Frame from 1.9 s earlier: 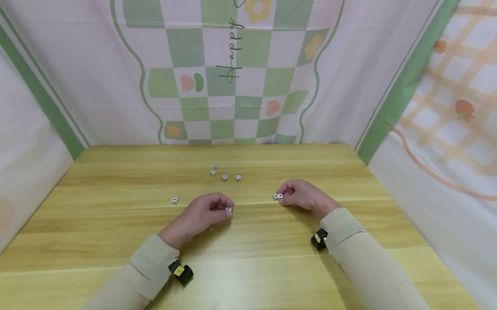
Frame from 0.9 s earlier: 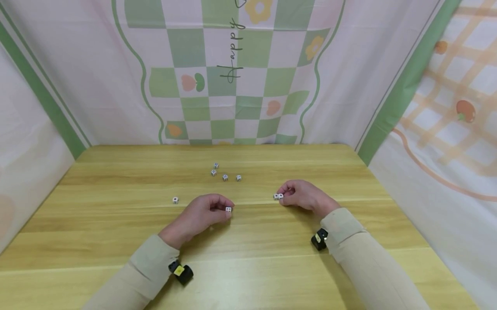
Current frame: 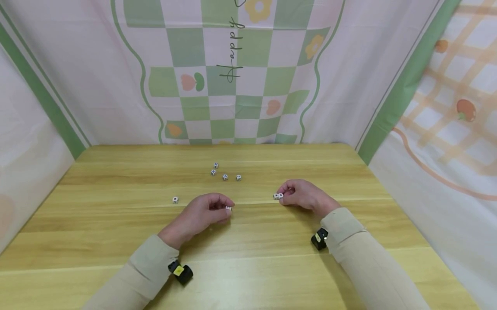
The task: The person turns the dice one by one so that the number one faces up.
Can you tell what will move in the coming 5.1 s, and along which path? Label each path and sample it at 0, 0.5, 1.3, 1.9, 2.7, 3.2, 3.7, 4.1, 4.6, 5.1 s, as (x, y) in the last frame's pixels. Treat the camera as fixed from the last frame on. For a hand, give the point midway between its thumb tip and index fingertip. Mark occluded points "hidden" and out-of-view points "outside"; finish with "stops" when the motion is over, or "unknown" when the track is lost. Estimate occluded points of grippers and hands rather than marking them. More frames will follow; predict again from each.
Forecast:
small white die: (228, 208) (227, 209) (226, 209) (228, 209) (227, 208) (227, 208) (224, 208) (226, 209) (219, 205) (202, 195)
left hand: (243, 210) (242, 212) (241, 212) (241, 212) (241, 211) (241, 211) (241, 211) (241, 211) (233, 207) (215, 197)

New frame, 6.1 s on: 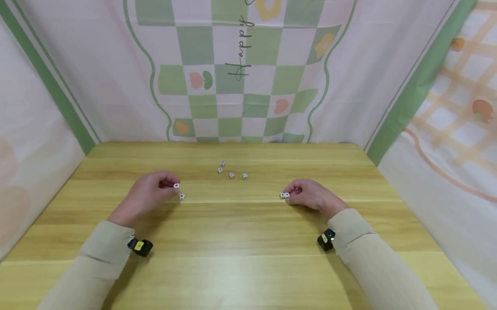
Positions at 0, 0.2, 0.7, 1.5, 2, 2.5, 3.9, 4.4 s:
small white die: (176, 186) (173, 189) (175, 195) stops
left hand: (189, 188) (187, 192) (187, 198) (191, 199) stops

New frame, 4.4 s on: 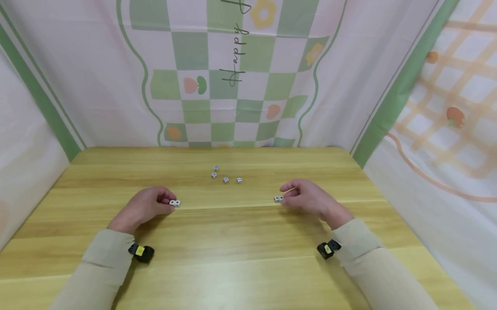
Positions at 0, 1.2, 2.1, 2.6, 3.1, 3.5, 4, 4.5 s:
small white die: (239, 181) (239, 181) (239, 181) (239, 180) (238, 180) (238, 181) (237, 184) (236, 190)
right hand: (291, 196) (252, 191) (248, 179) (247, 179) (245, 180) (246, 183) (245, 186) (243, 192)

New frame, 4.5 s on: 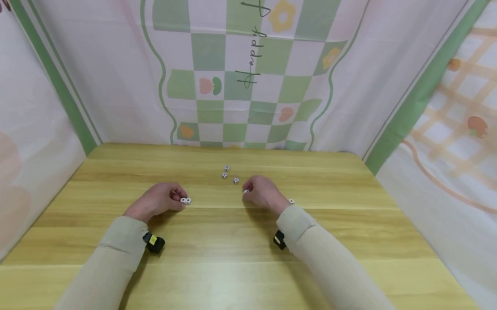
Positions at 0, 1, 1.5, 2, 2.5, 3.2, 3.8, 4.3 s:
small white die: (246, 191) (253, 207) stops
right hand: (254, 194) (260, 209) (263, 211) stops

